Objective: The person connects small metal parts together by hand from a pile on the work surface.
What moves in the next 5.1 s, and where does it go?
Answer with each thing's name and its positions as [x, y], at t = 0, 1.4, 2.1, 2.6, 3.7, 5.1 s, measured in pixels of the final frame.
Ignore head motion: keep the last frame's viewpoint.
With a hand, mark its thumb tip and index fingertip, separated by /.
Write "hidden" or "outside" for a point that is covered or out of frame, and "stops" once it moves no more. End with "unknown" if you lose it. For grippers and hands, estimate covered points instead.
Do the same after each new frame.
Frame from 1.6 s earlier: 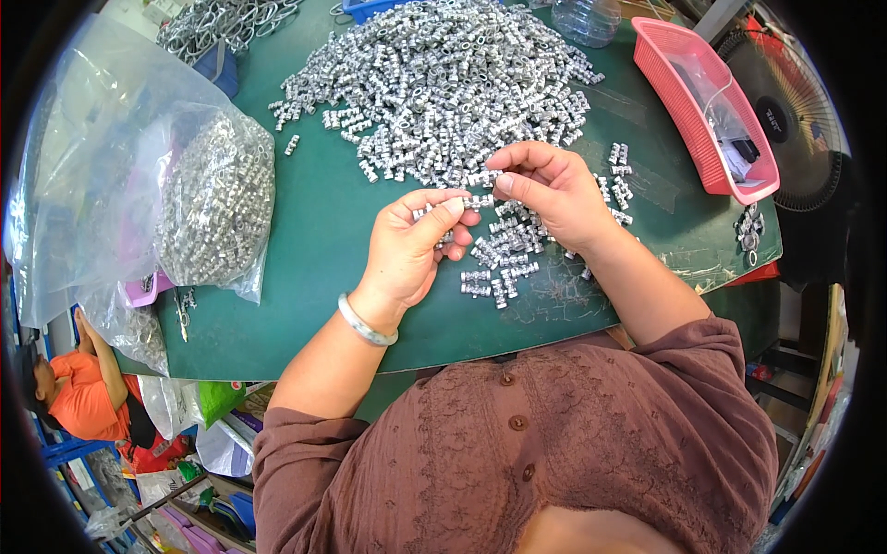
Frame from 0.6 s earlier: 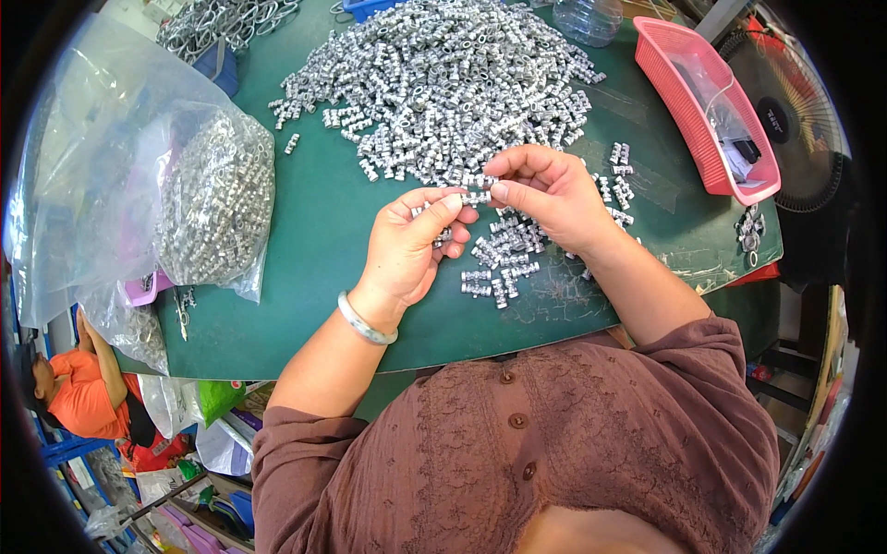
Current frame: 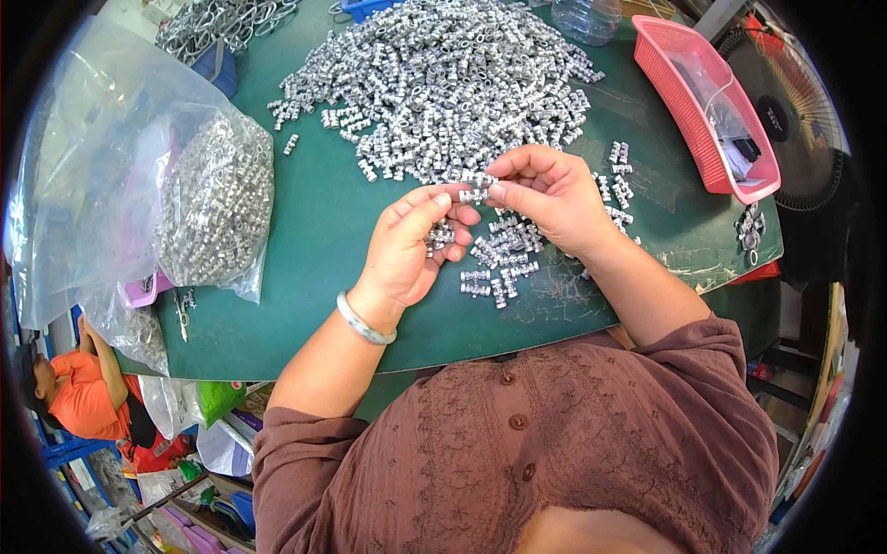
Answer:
handful of small silver metal parts: [439, 237] [434, 235] [422, 229] [415, 224] [423, 228] [432, 216]
ribbed silver metal sleeve: [481, 180] [487, 182] [478, 205] [471, 216] [466, 234] [469, 236]
ribbed silver metal sleeve: [473, 195] [463, 216] [453, 217] [447, 215] [456, 222] [466, 220]
left hand: [442, 195]/[464, 191] [457, 206]/[467, 209] [446, 204]/[455, 208] [441, 205]/[450, 209] [450, 211]/[458, 215] [454, 228]/[463, 214]
right hand: [497, 190]/[491, 171] [507, 189]/[501, 173] [500, 201]/[491, 191] [494, 208]/[482, 204] [485, 218]/[475, 217] [489, 220]/[462, 204]

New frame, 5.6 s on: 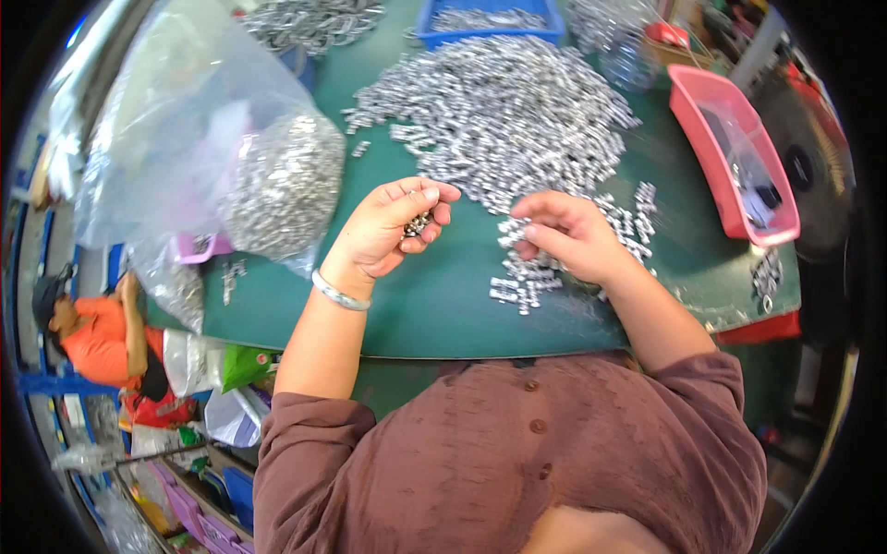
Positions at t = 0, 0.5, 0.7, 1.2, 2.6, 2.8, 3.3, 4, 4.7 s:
ribbed silver metal sleeve: [511, 238] [521, 234] [522, 224] [526, 222] [522, 219] stops
ribbed silver metal sleeve: [511, 224] [520, 220] [525, 211] [530, 208] [509, 208] stops
right hand: [533, 230]/[515, 217] [542, 236]/[527, 220] [541, 218]/[526, 202] [548, 217]/[533, 201] [541, 210]/[531, 210] stops

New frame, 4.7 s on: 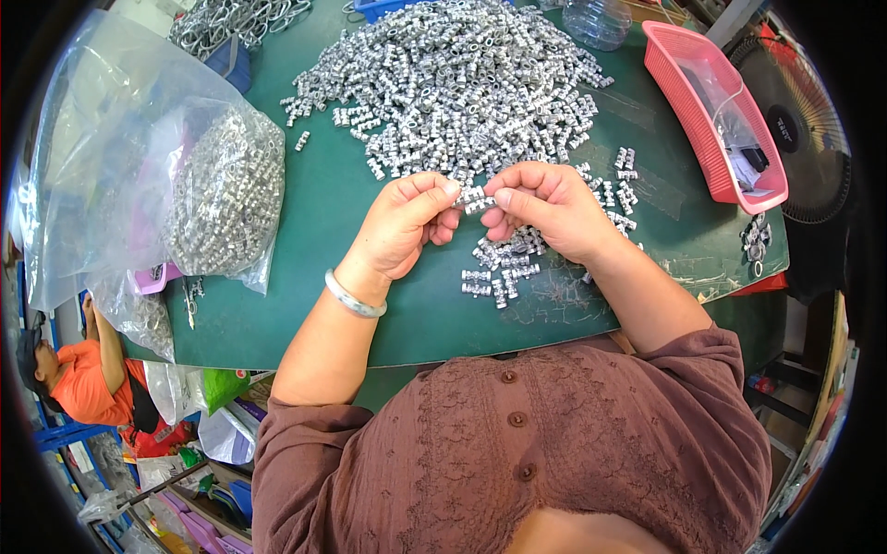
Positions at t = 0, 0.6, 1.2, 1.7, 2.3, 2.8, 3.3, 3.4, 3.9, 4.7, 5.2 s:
ribbed silver metal sleeve: [478, 205] [481, 198] [469, 209] [441, 227] [445, 226] [448, 224] [448, 225] [447, 225] hidden hidden hidden
ribbed silver metal sleeve: hidden hidden hidden [509, 215] [492, 205] [471, 188] [451, 215] [450, 215] hidden hidden hidden
ribbed silver metal sleeve: hidden hidden hidden hidden hidden [504, 197] [504, 200] [504, 198] [491, 200] [489, 215] [482, 215]
left hand: [452, 184]/[457, 197] [460, 194]/[464, 185] [447, 182]/[470, 180] [462, 191]/[473, 197] [473, 198]/[481, 202] [456, 186]/[469, 189] [457, 185]/[471, 191] [460, 187]/[473, 192] [482, 211]/[479, 199] [477, 226]/[473, 206] [470, 215]/[469, 212]
right hand: [501, 193]/[488, 193] [501, 197]/[487, 186] [503, 199]/[490, 191] [525, 217]/[516, 207] [512, 211]/[507, 197] [518, 204]/[511, 192] [513, 205]/[512, 192] [514, 204]/[514, 190] [512, 201]/[506, 187] [504, 205]/[503, 204] [520, 181]/[506, 178]

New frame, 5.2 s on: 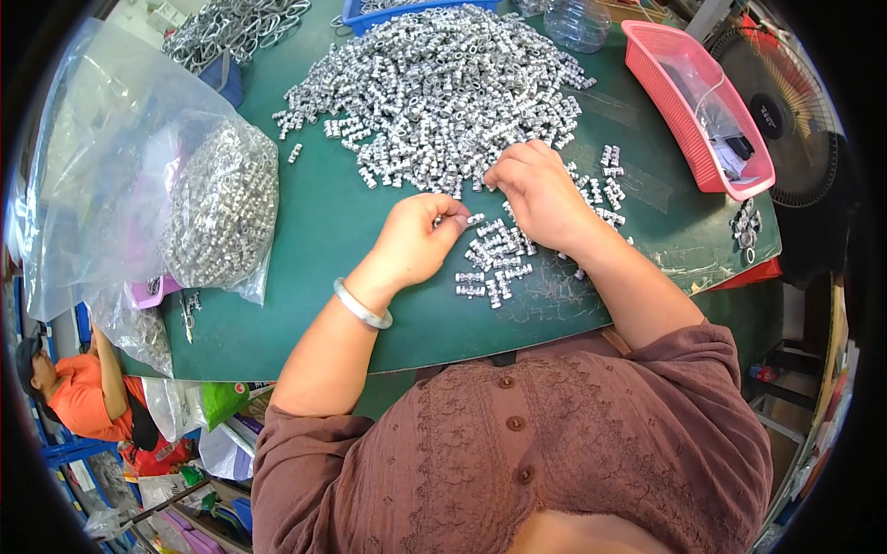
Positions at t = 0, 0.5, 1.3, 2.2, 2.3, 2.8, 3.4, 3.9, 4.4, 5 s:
ribbed silver metal sleeve: [474, 219] [449, 205] hidden hidden hidden hidden hidden hidden hidden hidden
ribbed silver metal sleeve: hidden hidden [482, 200] [473, 204] [471, 202] [464, 201] [471, 211] [437, 186] hidden hidden
bunch of silver metal sleeves: [438, 220] [442, 231] [435, 215] [439, 215] [439, 215] [439, 238] [440, 244] [433, 224] [436, 223] [435, 206]
left hand: [462, 219]/[461, 216] [446, 200]/[460, 200] [471, 214]/[462, 194] [469, 216]/[463, 205] [472, 214]/[466, 206] [456, 193]/[478, 215] [460, 199]/[487, 223] [435, 190]/[456, 189] [442, 182]/[460, 185] [462, 196]/[468, 191]
right hand: [509, 184]/[496, 181] [501, 189]/[489, 169] [496, 188]/[488, 177] [496, 203]/[494, 197] [494, 201]/[493, 196] [492, 197]/[480, 185] [490, 198]/[480, 191] [489, 198]/[484, 178] [500, 205]/[501, 190] [486, 198]/[486, 177]

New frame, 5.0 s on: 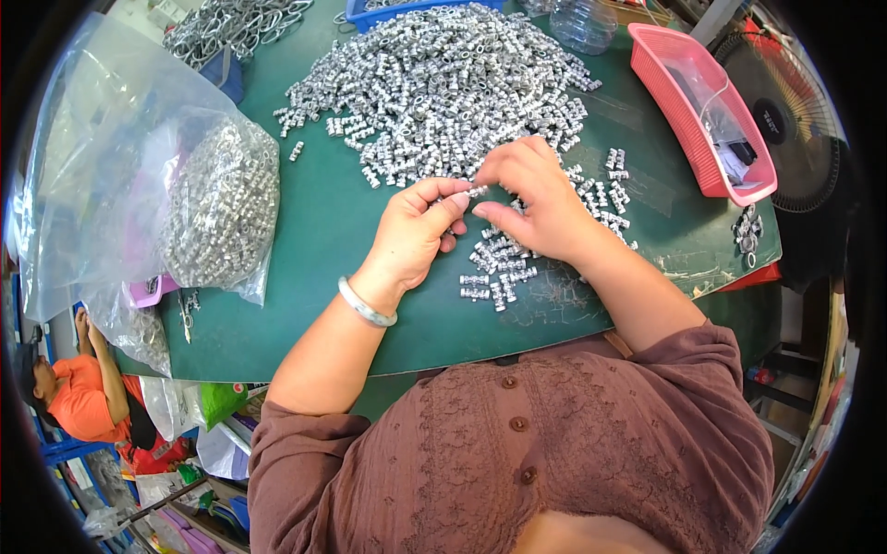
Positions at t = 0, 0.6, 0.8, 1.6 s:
ribbed silver metal sleeve: [475, 191] [445, 185] hidden hidden
left hand: [466, 198]/[472, 193] [429, 175]/[444, 173] [424, 172]/[441, 180] [459, 190]/[466, 180]
right hand: [490, 201]/[491, 179] [500, 199]/[500, 181] [492, 188]/[496, 169] [498, 177]/[492, 161]

